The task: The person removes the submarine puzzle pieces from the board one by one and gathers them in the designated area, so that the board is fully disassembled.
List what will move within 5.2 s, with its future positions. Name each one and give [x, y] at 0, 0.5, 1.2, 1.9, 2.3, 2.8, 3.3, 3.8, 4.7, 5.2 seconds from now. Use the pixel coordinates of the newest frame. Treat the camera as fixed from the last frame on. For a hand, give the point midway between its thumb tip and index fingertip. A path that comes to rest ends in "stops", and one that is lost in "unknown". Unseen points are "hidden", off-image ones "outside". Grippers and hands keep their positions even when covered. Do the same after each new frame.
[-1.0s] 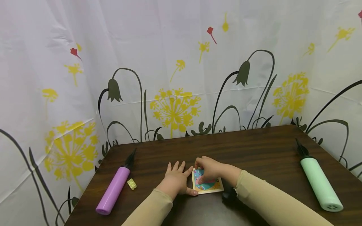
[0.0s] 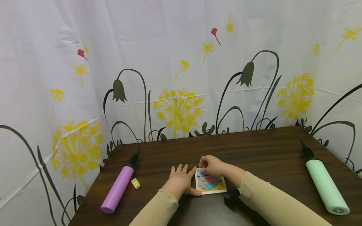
blue corner puzzle piece with pink spot: [203, 171] [214, 161] [231, 165] stops
plain blue edge puzzle piece: [208, 172] [208, 172] [208, 172] [205, 174] [206, 174] [206, 173] [206, 172] [207, 171] [213, 166] [246, 162]
right hand: [193, 169] [207, 158] [213, 163] [196, 175] [197, 174] [197, 175] [196, 174] [198, 169] [205, 162] [235, 158]

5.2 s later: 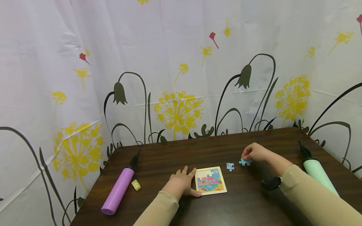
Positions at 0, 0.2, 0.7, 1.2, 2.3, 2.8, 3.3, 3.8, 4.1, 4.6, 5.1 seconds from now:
light blue corner puzzle piece: [215, 172] [215, 172] [215, 172] [215, 172] [214, 174] [215, 172] hidden hidden hidden [268, 166] [268, 166]
right hand: [234, 158] [238, 160] [230, 161] [208, 173] [205, 174] [205, 172] [221, 159] [254, 159] [257, 165] [242, 159] [207, 171]

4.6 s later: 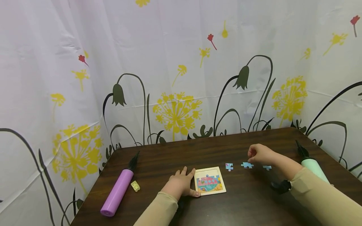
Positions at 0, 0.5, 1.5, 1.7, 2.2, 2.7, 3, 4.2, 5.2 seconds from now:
pink and blue edge puzzle piece: [201, 181] [201, 181] [201, 181] [201, 181] [201, 180] [221, 169] [235, 177] [235, 181] [235, 181]
right hand: [240, 159] [206, 171] [196, 180] [196, 179] [196, 176] [215, 165] [228, 171] [207, 174] [201, 178]

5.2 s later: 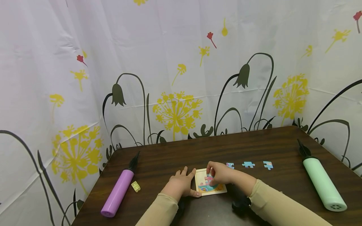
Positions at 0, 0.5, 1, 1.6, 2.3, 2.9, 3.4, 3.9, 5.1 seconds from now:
pink center puzzle piece: [209, 179] [209, 178] [211, 177] [233, 166] [253, 179] [253, 180] hidden hidden hidden
right hand: [202, 178] [201, 174] [203, 172] [227, 160] [244, 172] [229, 170] [210, 179] [207, 180] [207, 175]

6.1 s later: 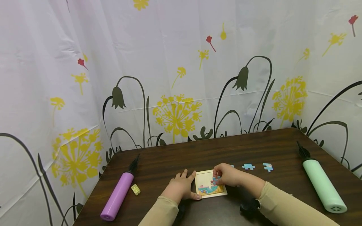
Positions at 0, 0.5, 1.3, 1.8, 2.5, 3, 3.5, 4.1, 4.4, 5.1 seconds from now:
pink, blue and yellow edge puzzle piece: [215, 181] [217, 181] [216, 182] [216, 182] [216, 182] [219, 173] [266, 174] [273, 181] stops
right hand: [208, 180] [209, 177] [210, 183] [210, 181] [209, 181] [213, 172] [256, 171] [260, 174] [240, 173] [200, 190]

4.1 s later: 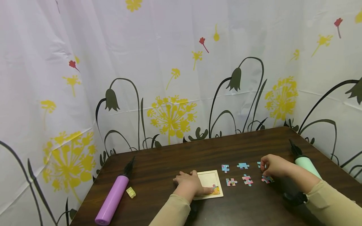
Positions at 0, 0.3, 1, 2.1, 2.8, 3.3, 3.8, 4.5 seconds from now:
blue and orange corner puzzle piece: hidden hidden [200, 194] [200, 192] [200, 190] [201, 189] [216, 178] [235, 196]
left hand: [196, 178] [195, 177] [188, 184] unknown
right hand: [254, 172] [235, 173] [196, 190] [193, 189] [195, 187] [195, 184] [210, 174] [227, 190]

